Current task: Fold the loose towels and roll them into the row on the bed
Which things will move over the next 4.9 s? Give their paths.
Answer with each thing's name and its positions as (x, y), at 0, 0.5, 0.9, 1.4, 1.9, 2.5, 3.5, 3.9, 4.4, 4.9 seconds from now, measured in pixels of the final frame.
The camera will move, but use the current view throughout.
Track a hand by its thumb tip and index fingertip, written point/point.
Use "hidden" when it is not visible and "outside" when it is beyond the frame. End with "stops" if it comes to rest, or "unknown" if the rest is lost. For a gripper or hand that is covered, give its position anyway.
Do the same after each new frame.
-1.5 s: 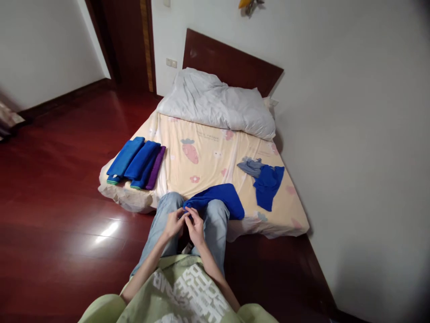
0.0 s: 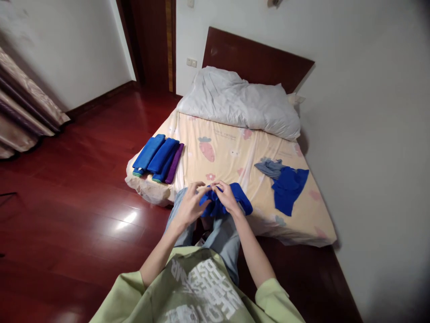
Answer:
blue towel: (230, 195) (230, 193) (219, 199) (209, 196) (211, 190) (231, 167) (239, 173) (236, 173) (237, 173) (245, 147)
left hand: (205, 195)/(207, 185) (203, 196)/(210, 194) (193, 190)/(197, 187) (177, 186)/(184, 181) (170, 167)/(175, 167) (166, 127)/(171, 129) (166, 126)/(171, 126) (169, 129)/(171, 129) (185, 128)/(186, 129) (187, 124)/(187, 123)
right hand: (213, 184)/(213, 186) (207, 204)/(205, 194) (223, 204)/(218, 201) (248, 207)/(241, 201) (273, 195)/(268, 192) (317, 182)/(309, 179) (331, 188)/(327, 187) (331, 193)/(329, 191) (312, 180)/(311, 178) (309, 175)/(305, 173)

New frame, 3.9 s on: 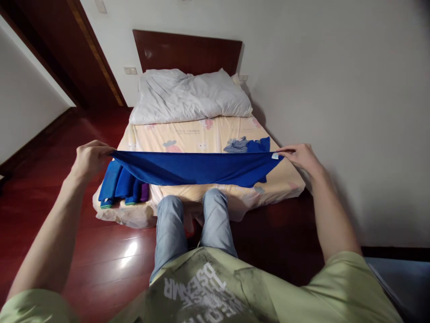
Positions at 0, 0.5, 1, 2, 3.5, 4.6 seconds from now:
blue towel: (196, 169) (202, 167) (200, 141) (201, 175) (197, 176) (203, 175)
left hand: (110, 151)/(115, 151) (134, 144)/(136, 144) (134, 139)/(135, 138) (153, 195)/(157, 195) (174, 184)/(176, 175) (176, 180)/(176, 173)
right hand: (278, 154)/(276, 153) (266, 148)/(264, 146) (262, 144)/(259, 144) (251, 190)/(245, 187) (236, 158)/(236, 156) (233, 178)/(235, 171)

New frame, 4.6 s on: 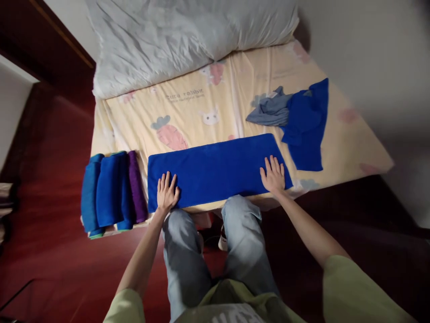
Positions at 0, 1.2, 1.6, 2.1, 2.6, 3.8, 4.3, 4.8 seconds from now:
left hand: (177, 185)/(175, 173) (181, 251)/(183, 235) (200, 278)/(205, 267) (201, 276)/(206, 267) (201, 275)/(205, 265) (201, 274)/(205, 266) (201, 225)/(206, 220) (207, 149)/(208, 145)
right hand: (262, 169)/(266, 156) (266, 195)/(265, 182) (220, 234)/(219, 224) (222, 211)/(220, 211) (221, 199)/(217, 198) (221, 197)/(218, 193) stops

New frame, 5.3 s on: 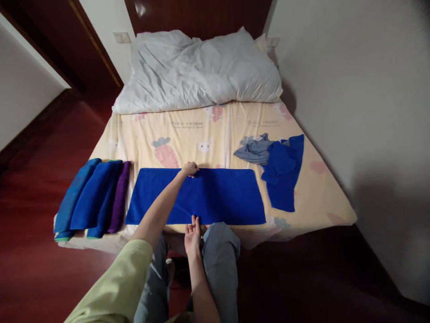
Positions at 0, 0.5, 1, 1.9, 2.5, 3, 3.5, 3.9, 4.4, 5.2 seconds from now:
blue towel: (197, 196) (196, 195) (192, 192) (156, 176) (152, 207) (160, 160) (165, 175) (174, 187) (174, 188) (175, 191)
left hand: (198, 169)/(197, 172) (197, 166)/(198, 166) (190, 159)/(192, 158) outside outside/(10, 185) (82, 126)/(87, 128) (132, 205)/(135, 201) (144, 216)/(146, 211) (141, 221)/(144, 214) (141, 226)/(144, 221)

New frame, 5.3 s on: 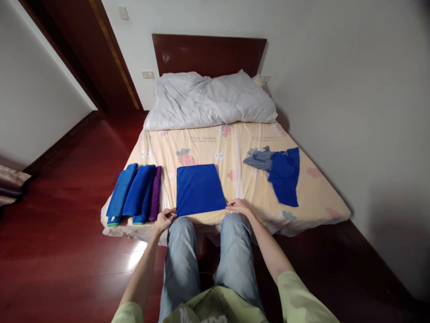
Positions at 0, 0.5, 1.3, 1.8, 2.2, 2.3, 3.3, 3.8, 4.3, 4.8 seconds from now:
left hand: (177, 214)/(177, 209) (176, 216)/(176, 208) (175, 212)/(175, 209) (179, 170)/(181, 169) (180, 170)/(181, 170) (180, 170)/(181, 170) (181, 168)/(180, 168) (182, 164)/(181, 163) (191, 172)/(187, 166) (191, 197)/(192, 189)
right hand: (225, 208)/(227, 207) (226, 209)/(227, 210) (223, 211)/(227, 212) (215, 169)/(215, 166) (212, 169)/(207, 168) (212, 169)/(209, 168) (212, 168)/(214, 167) (214, 164)/(215, 160) (210, 168)/(212, 161) (209, 187)/(209, 177)

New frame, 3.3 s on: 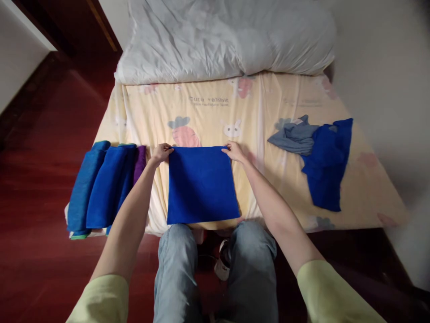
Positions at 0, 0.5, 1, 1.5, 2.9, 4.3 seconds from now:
blue towel: (202, 183) (203, 176) (203, 176) (202, 176) (198, 185) (203, 196)
left hand: (174, 150)/(172, 149) (175, 144)/(173, 142) (188, 158)/(182, 147) (188, 197)/(190, 183) (169, 218)/(177, 208) (161, 220)/(165, 216)
right hand: (220, 150)/(222, 148) (223, 145)/(225, 137) (217, 151)/(220, 139) (215, 181)/(215, 166) (236, 211)/(225, 206) (239, 209)/(237, 207)

